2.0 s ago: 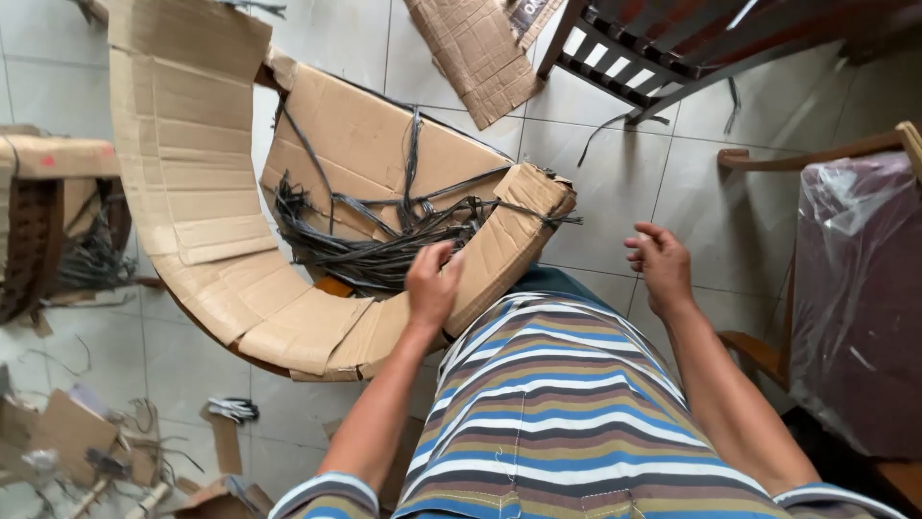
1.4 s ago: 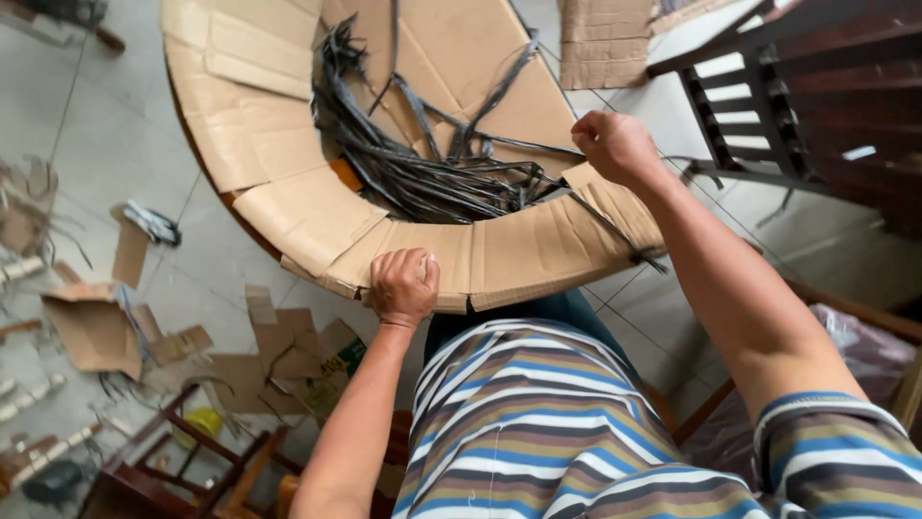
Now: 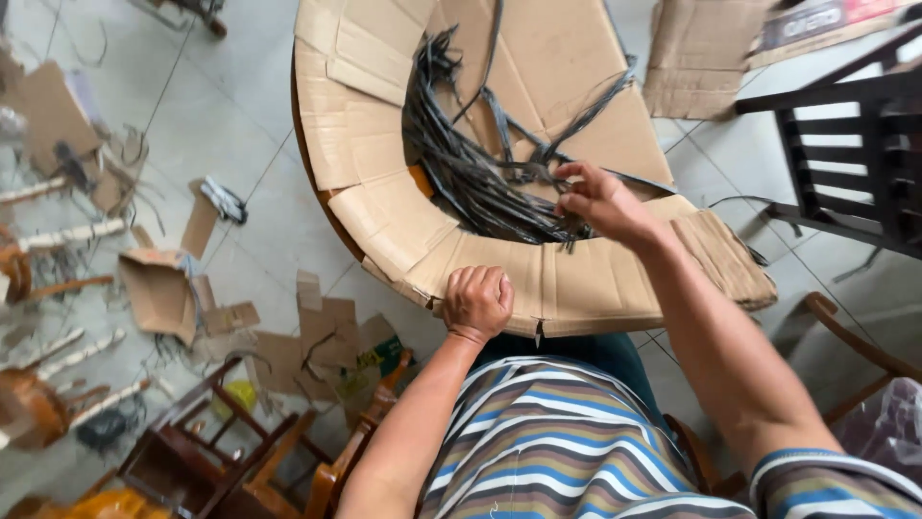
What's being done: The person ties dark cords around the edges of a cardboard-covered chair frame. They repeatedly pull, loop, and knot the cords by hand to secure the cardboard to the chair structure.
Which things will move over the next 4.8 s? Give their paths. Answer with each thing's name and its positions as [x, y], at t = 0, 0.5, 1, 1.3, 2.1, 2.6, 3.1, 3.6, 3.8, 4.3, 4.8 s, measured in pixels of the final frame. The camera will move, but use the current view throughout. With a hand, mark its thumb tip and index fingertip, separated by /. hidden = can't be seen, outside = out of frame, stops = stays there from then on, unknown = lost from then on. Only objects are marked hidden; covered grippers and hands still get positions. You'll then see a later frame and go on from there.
dark plastic cord: [568, 223] [559, 277] [517, 296] [526, 231] [477, 245] [600, 375] hidden hidden hidden [532, 235] [553, 218]
left hand: [504, 278]/[500, 279] [526, 278]/[512, 290] [467, 203]/[474, 216] [354, 139]/[368, 146] [406, 226]/[417, 214] [560, 276]/[568, 266] [532, 246]/[529, 247] [529, 234]/[522, 241] [543, 239]/[527, 243] [544, 242]/[534, 251] [570, 225]/[554, 228]
right hand: [565, 204]/[553, 176] [577, 310]/[586, 272] [569, 354]/[560, 336] [688, 314]/[674, 292] [523, 272]/[547, 200] [676, 396]/[662, 377] outside [532, 320]/[529, 319] [530, 306]/[527, 307] [520, 299]/[517, 300] [522, 301]/[519, 299]

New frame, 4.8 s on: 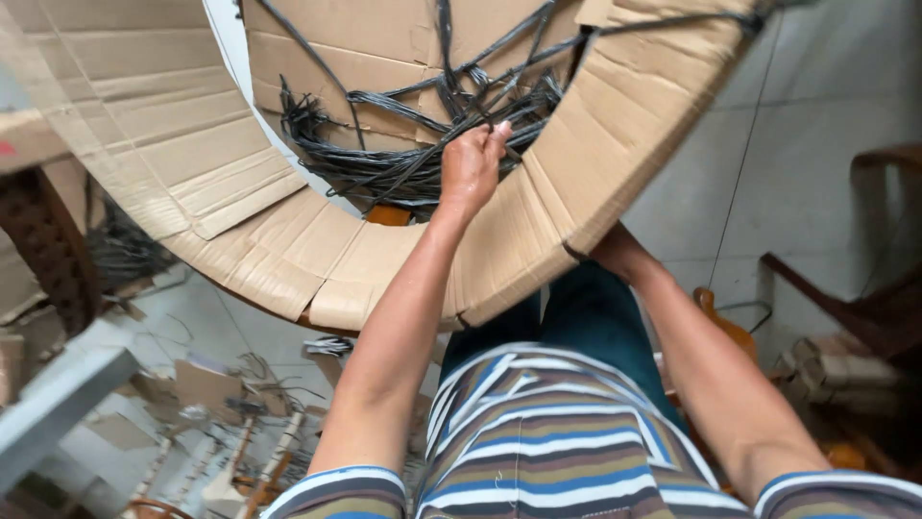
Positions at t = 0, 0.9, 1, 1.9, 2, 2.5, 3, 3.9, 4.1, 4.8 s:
dark plastic cord: [507, 127] [570, 224] [567, 224] [569, 231] [584, 242] [575, 262] [540, 238] [557, 257] [550, 240] [550, 248]
left hand: [509, 124]/[505, 139] [461, 151]/[466, 155] [455, 151]/[461, 155] [474, 164]/[475, 174] [500, 189]/[491, 203] [562, 234]/[567, 230] [551, 280]/[546, 266] [558, 242]/[542, 243] [558, 221]/[539, 237] [579, 197]/[553, 220]
right hand: [569, 217]/[566, 217] [588, 259]/[581, 250] [580, 258]/[575, 248] [585, 256]/[575, 254] [603, 281]/[591, 279] [586, 308]/[591, 308] [540, 267]/[559, 274] [579, 282]/[582, 277] [548, 276]/[567, 249] [554, 272]/[558, 280]

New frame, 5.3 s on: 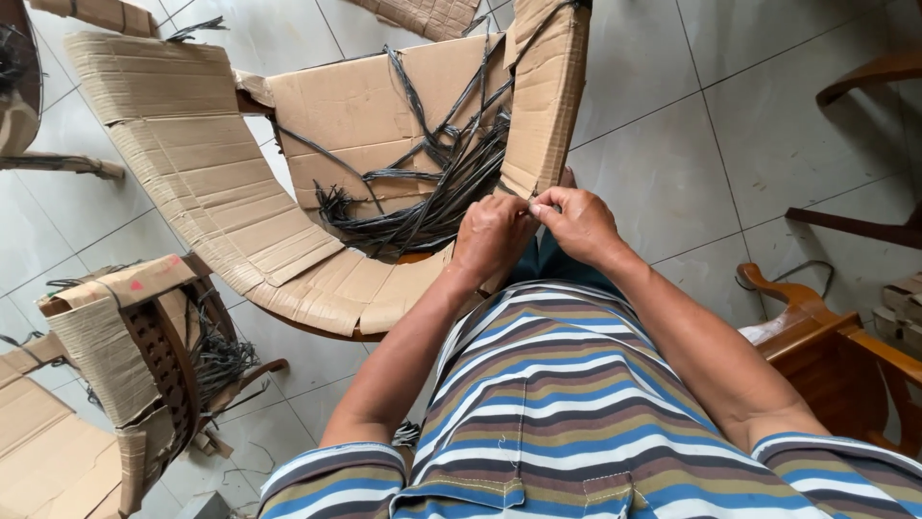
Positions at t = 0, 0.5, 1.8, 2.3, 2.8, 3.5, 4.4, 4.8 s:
left hand: [529, 218]/[527, 210] [511, 210]/[506, 209] [539, 212]/[536, 195] [534, 203]/[530, 202] [530, 191]/[521, 186] [525, 208]/[509, 173] [520, 204]/[515, 204] [523, 213]/[520, 213]
right hand: [534, 208]/[530, 207] [550, 217]/[549, 220] [535, 202]/[537, 199] [524, 193]/[511, 191] [531, 198]/[525, 198] [531, 197]/[528, 191] [529, 201]/[529, 201] [528, 200]/[530, 205]

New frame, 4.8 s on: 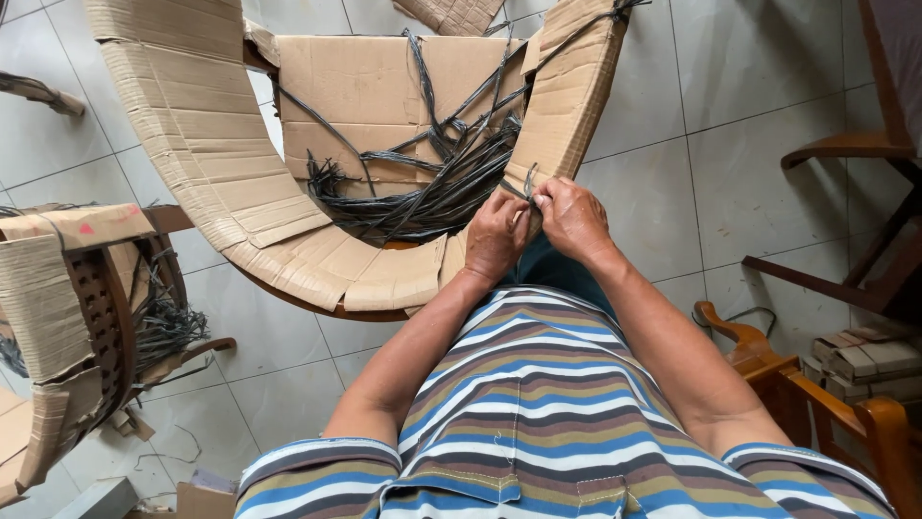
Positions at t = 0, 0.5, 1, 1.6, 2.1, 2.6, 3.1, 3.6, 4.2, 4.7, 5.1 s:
dark plastic cord: [526, 192] [531, 189] [531, 194] [546, 193] [546, 200] [543, 201] [548, 202] [553, 204] [553, 199] [549, 206] [551, 206]
left hand: [529, 209]/[526, 208] [530, 208]/[530, 195] [526, 199]/[530, 191] [540, 199]/[542, 187] [527, 194]/[518, 200] [532, 174]/[528, 189] [535, 185]/[519, 190] [529, 174]/[518, 189] [535, 179]/[535, 179] [523, 206]/[527, 202] [526, 192]/[519, 202]
right hand: [537, 196]/[537, 202] [541, 197]/[538, 199] [540, 205]/[539, 191] [557, 181]/[548, 183] [575, 184]/[557, 189] [565, 181]/[549, 186] [572, 194]/[559, 197] [592, 208]/[581, 211] [592, 204]/[591, 205] stops

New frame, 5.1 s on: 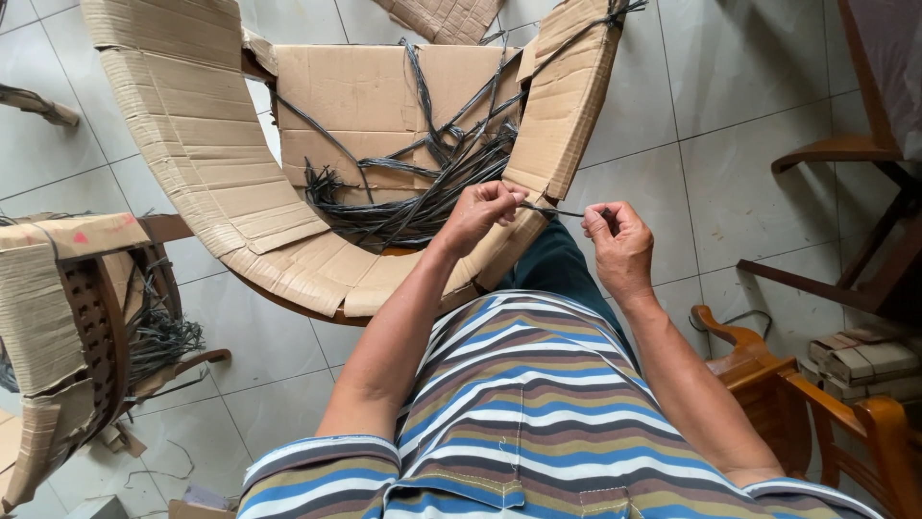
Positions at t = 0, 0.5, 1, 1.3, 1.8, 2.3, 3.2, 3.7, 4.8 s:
dark plastic cord: [547, 211] [550, 208] [536, 193] [535, 190] [540, 190] [540, 194] [539, 200] [542, 204] [531, 198]
left hand: [522, 196]/[515, 207] [545, 210]/[544, 196] [550, 200]/[545, 200] [548, 197]/[544, 196] [549, 202]/[528, 169] [537, 205]/[527, 161] [539, 209]/[537, 204] [524, 213]/[520, 215] [374, 258]/[370, 254]
right hand: [590, 209]/[589, 212] [577, 212]/[577, 211] [546, 196]/[537, 180] [548, 197]/[543, 192] [541, 198]/[546, 193] [544, 204]/[544, 195] [546, 201]/[542, 205] [564, 199]/[563, 208] [488, 145]/[482, 139]

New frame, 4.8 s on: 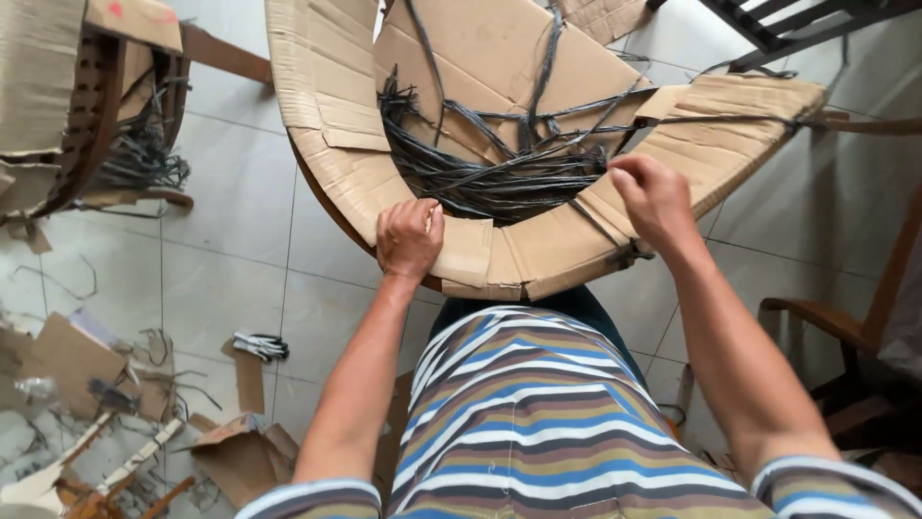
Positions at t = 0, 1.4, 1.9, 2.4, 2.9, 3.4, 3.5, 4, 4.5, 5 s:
dark plastic cord: hidden [469, 205] [453, 253] [463, 292] [467, 268] [522, 332] [524, 333] [494, 274] [469, 224] [447, 181]
left hand: [436, 212]/[436, 206] [442, 217]/[437, 203] [437, 187]/[450, 185] [427, 166]/[443, 178] [479, 255]/[493, 256] [421, 180]/[421, 177] [427, 173]/[425, 171] [449, 190]/[446, 195] [463, 210]/[450, 215] [448, 187]/[448, 190]
right hand: [612, 172]/[607, 163] [501, 161]/[493, 156] [470, 307]/[469, 288] [500, 393]/[489, 396] [465, 286]/[462, 274] [548, 388]/[541, 392] [548, 390]/[539, 389] [465, 332]/[461, 335] [446, 320]/[447, 325] [450, 310]/[456, 318]

